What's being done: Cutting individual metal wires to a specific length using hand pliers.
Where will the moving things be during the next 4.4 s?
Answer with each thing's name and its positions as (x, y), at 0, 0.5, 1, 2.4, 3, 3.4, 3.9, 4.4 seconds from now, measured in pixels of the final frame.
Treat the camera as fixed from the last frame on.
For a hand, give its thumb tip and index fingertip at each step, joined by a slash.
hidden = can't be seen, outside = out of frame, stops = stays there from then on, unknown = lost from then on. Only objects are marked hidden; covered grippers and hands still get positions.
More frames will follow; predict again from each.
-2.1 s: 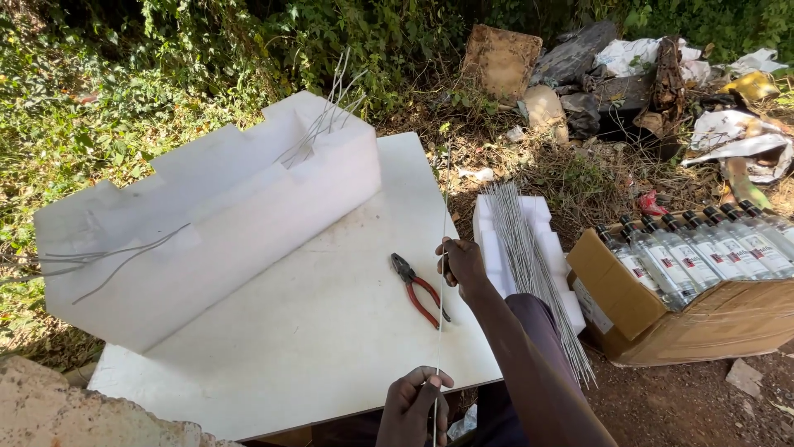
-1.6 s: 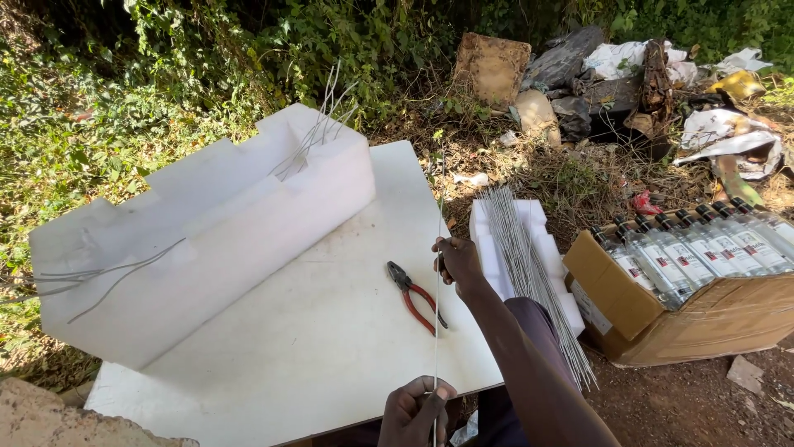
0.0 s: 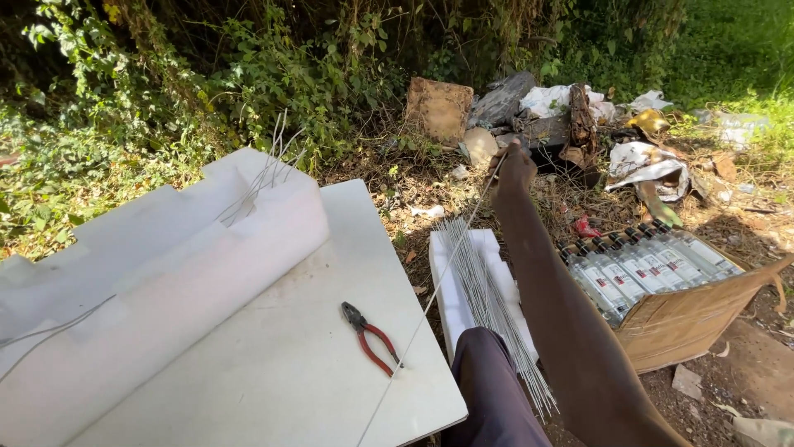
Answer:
straight metal wire: (437, 292) (448, 291) (442, 255) (494, 313) (522, 306) (512, 314) (476, 261) (500, 300)
right hand: (518, 143)/(498, 153) (510, 140)/(499, 155) (441, 250)/(437, 268) (500, 329)/(489, 345) (528, 341)/(515, 337) (517, 353)/(510, 345) (502, 327)/(490, 331) (519, 347)/(511, 351)

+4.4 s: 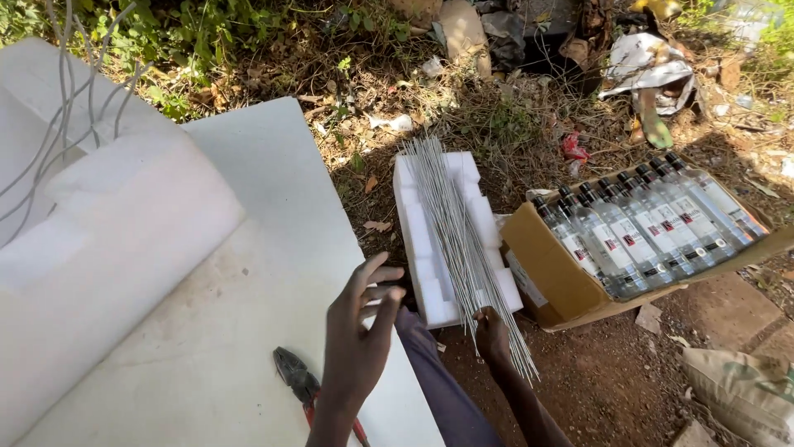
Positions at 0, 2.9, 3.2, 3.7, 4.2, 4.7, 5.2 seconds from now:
right hand: (483, 317)/(472, 321) (414, 445)/(419, 384) outside outside outside outside outside

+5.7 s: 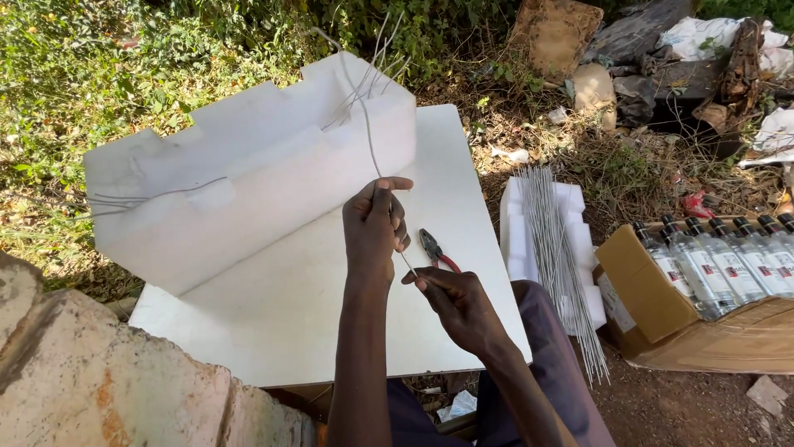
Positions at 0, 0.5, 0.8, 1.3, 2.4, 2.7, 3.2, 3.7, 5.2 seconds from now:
wavy bent metal wire: (376, 168) (352, 160) (349, 173) (347, 174) (355, 172) (363, 159) (340, 183) (330, 176) (333, 160)
left hand: (382, 184)/(411, 183) (357, 175)/(386, 174) (355, 180)/(378, 201) (351, 180)/(379, 192) (371, 192)/(395, 198) (373, 186)/(403, 191) (351, 197)/(383, 215) (333, 194)/(366, 220) (388, 217)/(400, 198)
right hand: (421, 280)/(404, 283) (424, 284)/(418, 309) (424, 276)/(454, 305) (462, 259)/(427, 285) (430, 283)/(419, 284) (432, 266)/(430, 283) (424, 278)/(441, 302) (413, 280)/(429, 306) (419, 270)/(408, 279)

